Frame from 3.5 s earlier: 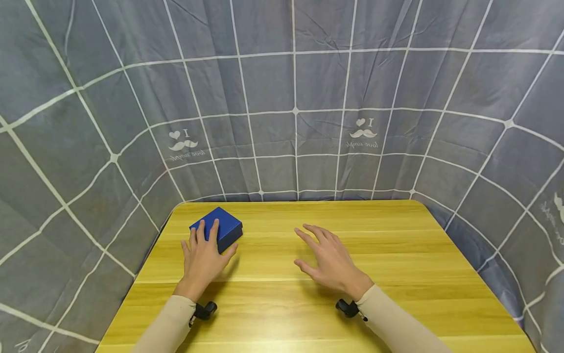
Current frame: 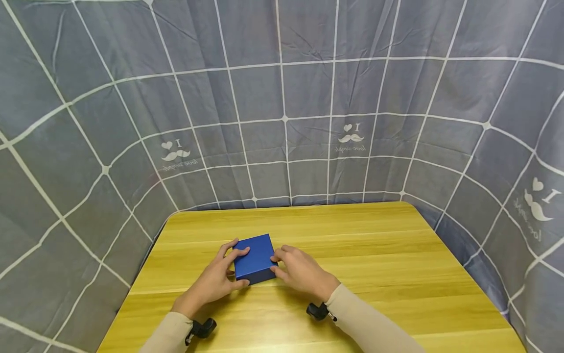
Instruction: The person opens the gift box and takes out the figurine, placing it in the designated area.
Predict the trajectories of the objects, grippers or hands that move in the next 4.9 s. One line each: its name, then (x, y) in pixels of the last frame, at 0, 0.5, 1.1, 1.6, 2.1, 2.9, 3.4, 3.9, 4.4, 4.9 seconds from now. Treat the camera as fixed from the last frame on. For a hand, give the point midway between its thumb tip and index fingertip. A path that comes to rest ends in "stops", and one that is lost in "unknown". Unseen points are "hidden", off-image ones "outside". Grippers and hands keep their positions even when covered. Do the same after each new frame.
blue gift box lid: (255, 256) (271, 258) (291, 263) (296, 264) stops
blue gift box base: (256, 265) (272, 267) (290, 271) (295, 272) stops
left hand: (247, 266) (264, 268) (284, 273) (289, 273) (288, 274) (278, 266) stops
right hand: (269, 267) (285, 271) (306, 277) (310, 275) (308, 274) (306, 262) (304, 264) stops

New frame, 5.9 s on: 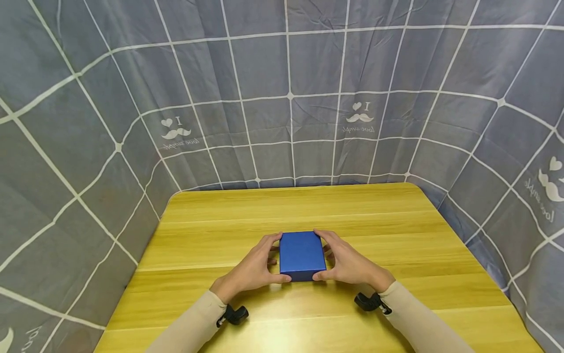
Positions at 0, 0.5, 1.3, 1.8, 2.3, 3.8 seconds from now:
blue gift box lid: (302, 252) (301, 252) (302, 249) (301, 248) (301, 245) (294, 230)
left hand: (285, 256) (284, 255) (283, 253) (283, 251) (283, 248) (273, 227)
right hand: (310, 254) (309, 253) (310, 250) (310, 248) (308, 245) (309, 228)

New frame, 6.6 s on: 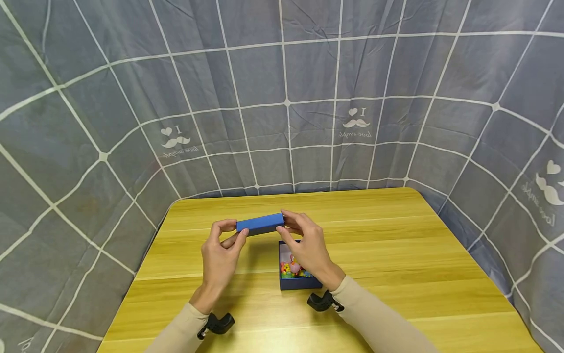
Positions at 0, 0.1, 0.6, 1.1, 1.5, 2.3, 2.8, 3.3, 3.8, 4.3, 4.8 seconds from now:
blue gift box lid: (261, 224) (259, 225) (250, 231) (242, 233) (234, 237) (226, 242) stops
left hand: (239, 228) (238, 229) (230, 235) (223, 239) (214, 241) (204, 253) (204, 248) (212, 242) (235, 244) (263, 251) (282, 255)
right hand: (276, 221) (274, 223) (265, 230) (256, 236) (246, 239) (237, 254) (235, 252) (237, 247) (246, 243) (261, 240) (275, 239)

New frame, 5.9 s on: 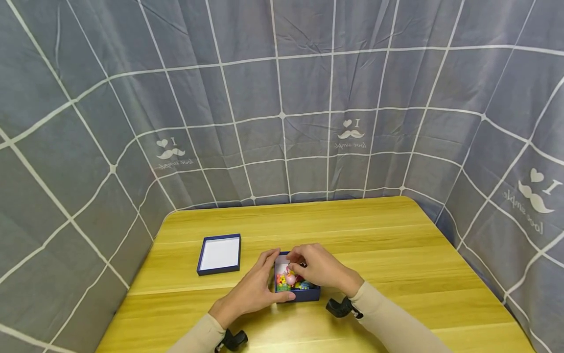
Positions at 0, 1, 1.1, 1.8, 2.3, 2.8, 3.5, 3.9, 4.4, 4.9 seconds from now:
pink, white and yellow figurine: (294, 268) (294, 268) (294, 268) (293, 267) (293, 268) (292, 267) (291, 263) (291, 262) (292, 260) (292, 256)

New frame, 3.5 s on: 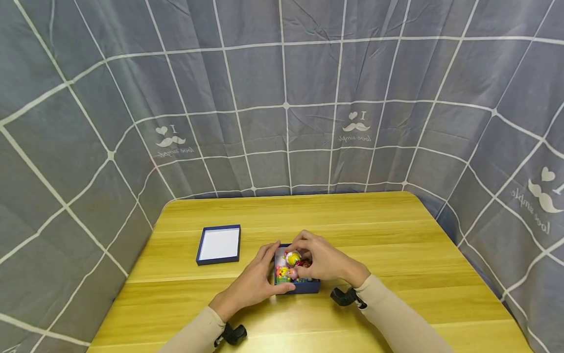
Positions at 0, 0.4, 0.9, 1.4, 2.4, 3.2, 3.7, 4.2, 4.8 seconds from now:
pink, white and yellow figurine: (293, 257) (293, 256) (293, 254) (294, 250) (299, 247) (301, 246) (307, 240) (317, 232) (320, 228)
right hand: (287, 263) (287, 261) (290, 261) (292, 259) (291, 251) (293, 249) (300, 240) (308, 232) (314, 227)

